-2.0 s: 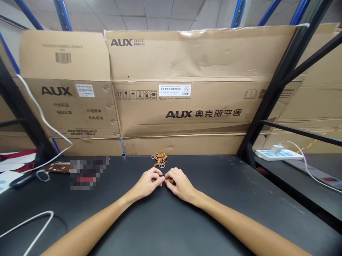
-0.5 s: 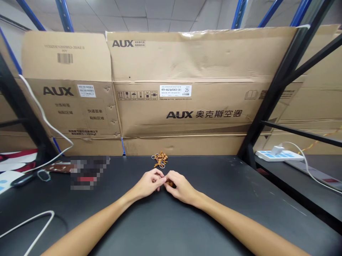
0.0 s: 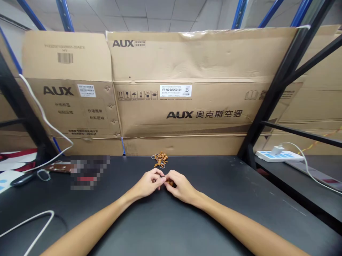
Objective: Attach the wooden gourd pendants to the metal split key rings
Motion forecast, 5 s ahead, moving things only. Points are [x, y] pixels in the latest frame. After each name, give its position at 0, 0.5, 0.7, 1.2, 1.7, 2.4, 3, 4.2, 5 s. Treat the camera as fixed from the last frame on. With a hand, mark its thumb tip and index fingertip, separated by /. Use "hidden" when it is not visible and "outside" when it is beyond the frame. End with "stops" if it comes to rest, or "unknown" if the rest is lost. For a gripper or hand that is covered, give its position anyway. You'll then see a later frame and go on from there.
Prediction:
wooden gourd pendant: [171, 183] [172, 180] [170, 182] [172, 178] [167, 175] [169, 159] [169, 159] [169, 159] [165, 170]
metal split key ring: [159, 187] [163, 182] [158, 187] [163, 179] [162, 179] [166, 164] [166, 164] [166, 164] [164, 177]
left hand: [166, 179]/[162, 190] [165, 178]/[165, 187] [165, 177]/[160, 191] [166, 180]/[165, 186] [165, 185]/[163, 185] [162, 183]/[162, 172] [162, 183]/[162, 172] [162, 183]/[163, 172] [163, 181]/[166, 176]
right hand: [167, 183]/[166, 184] [168, 179]/[167, 180] [167, 182]/[165, 183] [168, 177]/[167, 178] [167, 181]/[169, 182] [167, 183]/[166, 170] unknown

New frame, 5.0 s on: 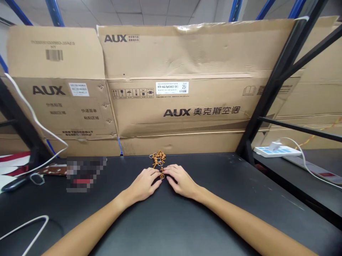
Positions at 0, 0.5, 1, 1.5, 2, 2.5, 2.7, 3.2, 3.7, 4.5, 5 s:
wooden gourd pendant: [163, 170] [167, 176] [169, 174] [169, 178] [168, 179] [169, 177] [168, 179] [167, 179] [168, 179] [169, 172] [174, 167]
left hand: [162, 181]/[164, 176] [163, 185]/[162, 178] [159, 180]/[162, 182] [160, 182]/[160, 184] [160, 181]/[161, 185] [161, 182]/[163, 185] [163, 184]/[161, 187] [162, 184]/[160, 188] [160, 182]/[161, 185] [160, 181]/[161, 184] [153, 173]/[153, 174]
right hand: [168, 178]/[162, 174] [167, 179]/[165, 179] [168, 176]/[166, 176] [167, 180]/[166, 181] [166, 181]/[166, 180] [167, 178]/[167, 178] [166, 181]/[166, 180] [166, 182]/[166, 181] [166, 180]/[167, 180] [170, 174]/[170, 175] [172, 170]/[174, 161]

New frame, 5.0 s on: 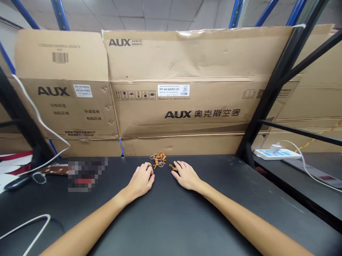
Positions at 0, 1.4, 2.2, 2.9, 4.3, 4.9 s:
wooden gourd pendant: [156, 164] [155, 168] [159, 173] [161, 177] stops
metal split key ring: [161, 164] [160, 170] [162, 180] [162, 181] [162, 182] [163, 178]
left hand: [154, 174]/[154, 175] [158, 178]/[161, 174] [159, 178]/[159, 180] [159, 175]/[164, 178] [160, 176]/[161, 180] [160, 174]/[160, 179]
right hand: [173, 171]/[174, 162] [162, 191]/[163, 171] [168, 182]/[163, 178] [165, 180]/[166, 184] [165, 186]/[163, 184] [164, 179]/[165, 183]

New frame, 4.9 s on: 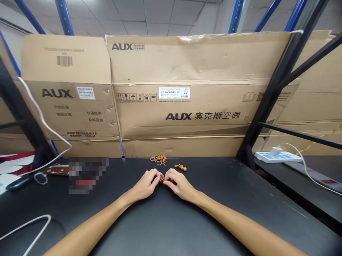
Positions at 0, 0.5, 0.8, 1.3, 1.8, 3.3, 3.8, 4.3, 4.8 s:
right hand: [164, 181]/[165, 185] [164, 179]/[166, 183] [165, 180]/[167, 183] [165, 178]/[166, 181] [167, 175]/[166, 179] [166, 177]/[165, 175] [166, 180]/[166, 182] [165, 181]/[165, 184] [164, 181]/[166, 185]

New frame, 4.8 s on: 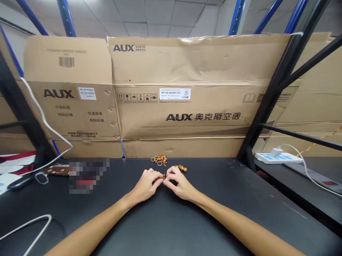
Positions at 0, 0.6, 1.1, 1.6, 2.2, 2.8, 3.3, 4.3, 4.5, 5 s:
wooden gourd pendant: [161, 177] [162, 180] [151, 175] [142, 174] stops
left hand: [163, 179]/[164, 181] [164, 181]/[165, 184] [154, 175]/[154, 176] [163, 179]/[163, 183] [167, 184]/[165, 190] [166, 182]/[164, 187] [166, 182]/[164, 187] [167, 184]/[166, 188] [167, 184]/[166, 189] [166, 182]/[165, 186]
right hand: [165, 181]/[166, 185] [165, 180]/[167, 186] [166, 178]/[166, 183] [166, 176]/[166, 182] [160, 198]/[166, 163] [160, 203]/[164, 168] [160, 204]/[163, 168] [159, 204]/[163, 169] [160, 204]/[163, 168] [160, 207]/[163, 169]

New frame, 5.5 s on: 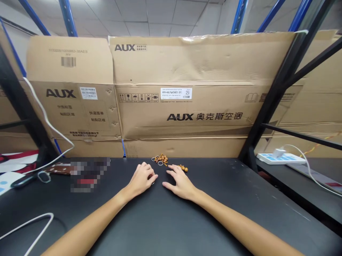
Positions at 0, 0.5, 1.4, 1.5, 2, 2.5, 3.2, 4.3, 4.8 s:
wooden gourd pendant: [165, 161] [165, 162] [167, 172] [169, 173] [171, 179] [172, 180] [170, 182] [170, 178] [173, 178]
metal split key ring: [160, 163] [160, 163] [168, 182] [168, 182] [164, 182] stops
left hand: [158, 175]/[153, 180] [160, 180]/[158, 178] [164, 187]/[168, 185] [165, 187]/[170, 184] [165, 187]/[166, 183] [163, 182]/[163, 186] [165, 184]/[164, 186] [165, 185]/[164, 187] [164, 181]/[165, 185]
right hand: [164, 184]/[165, 171] [164, 172]/[159, 166] [174, 180]/[164, 177] [173, 180]/[166, 178] [171, 182]/[169, 181] [170, 181]/[170, 181] [169, 184]/[168, 183] [170, 181]/[169, 181] [172, 177]/[172, 179]

